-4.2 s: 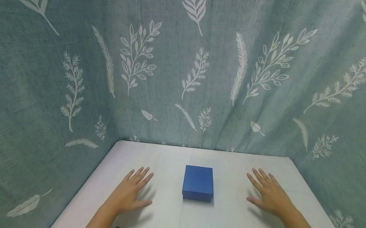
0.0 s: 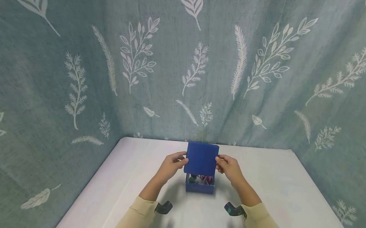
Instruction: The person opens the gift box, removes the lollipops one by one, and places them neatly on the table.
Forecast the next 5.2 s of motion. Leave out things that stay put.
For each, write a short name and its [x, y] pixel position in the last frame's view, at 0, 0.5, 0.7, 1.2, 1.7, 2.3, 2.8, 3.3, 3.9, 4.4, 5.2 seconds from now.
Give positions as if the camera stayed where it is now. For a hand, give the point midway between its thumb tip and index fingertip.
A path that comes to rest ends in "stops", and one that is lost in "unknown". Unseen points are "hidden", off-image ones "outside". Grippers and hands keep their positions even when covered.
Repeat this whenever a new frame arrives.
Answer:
blue gift box lid: [201, 159] [199, 157] [197, 157] [184, 162] [169, 165] [155, 174] [144, 178] [139, 181] [138, 183] stops
left hand: [183, 156] [179, 155] [176, 154] [166, 157] [151, 163] [136, 173] [126, 178] [121, 180] stops
right hand: [210, 158] [207, 159] [205, 159] [195, 160] [178, 166] [161, 176] [151, 182] [145, 186] [143, 191] stops

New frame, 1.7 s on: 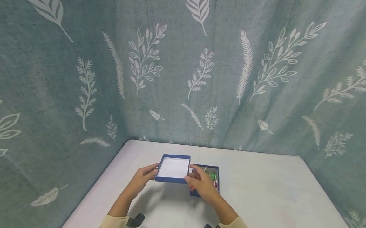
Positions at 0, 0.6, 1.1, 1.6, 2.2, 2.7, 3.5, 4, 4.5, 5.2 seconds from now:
blue gift box lid: [173, 168] [159, 177] [149, 181] [144, 183] [142, 185] stops
left hand: [155, 166] [141, 175] [131, 180] [126, 182] [124, 184] [124, 184] [124, 183] [136, 172] [164, 172] [189, 180]
right hand: [182, 169] [166, 179] [155, 185] [150, 189] [147, 194] [148, 193] [148, 193] [154, 194] [172, 192] [191, 185]

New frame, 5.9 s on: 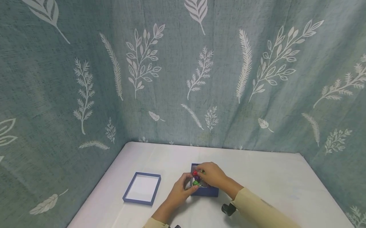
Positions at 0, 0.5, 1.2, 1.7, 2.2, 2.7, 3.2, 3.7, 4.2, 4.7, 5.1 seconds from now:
red lollipop: [195, 174] [194, 173] [193, 172] [193, 172] [197, 168] [202, 163] [210, 162] [220, 163] [225, 164] [227, 166] [226, 167]
right hand: [191, 172] [188, 171] [189, 173] [189, 174] [191, 167] [195, 161] [203, 160] [213, 162] [219, 162] [222, 164] [221, 165]

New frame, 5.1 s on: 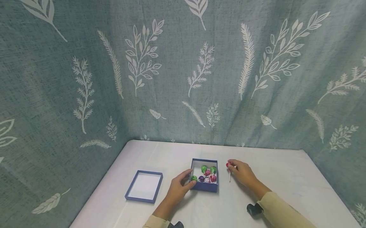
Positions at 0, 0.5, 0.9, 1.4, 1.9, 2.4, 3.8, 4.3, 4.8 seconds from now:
right hand: [223, 163] [224, 163] [224, 163] [224, 163] [220, 161] [207, 159] [197, 169] [195, 170] [194, 168]

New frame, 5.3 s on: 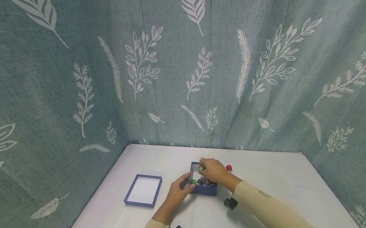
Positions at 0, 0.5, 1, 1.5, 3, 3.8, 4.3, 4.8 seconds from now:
green lollipop: [202, 168] [205, 165] [209, 165] [213, 163] [237, 166] stops
right hand: [195, 169] [197, 164] [201, 165] [205, 162] [230, 164] [231, 165] stops

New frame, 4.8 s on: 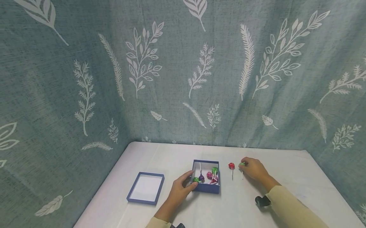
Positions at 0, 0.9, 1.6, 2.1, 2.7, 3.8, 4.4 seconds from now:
right hand: [235, 164] [234, 160] [221, 160] [209, 163] [196, 169] [196, 177] [195, 177]

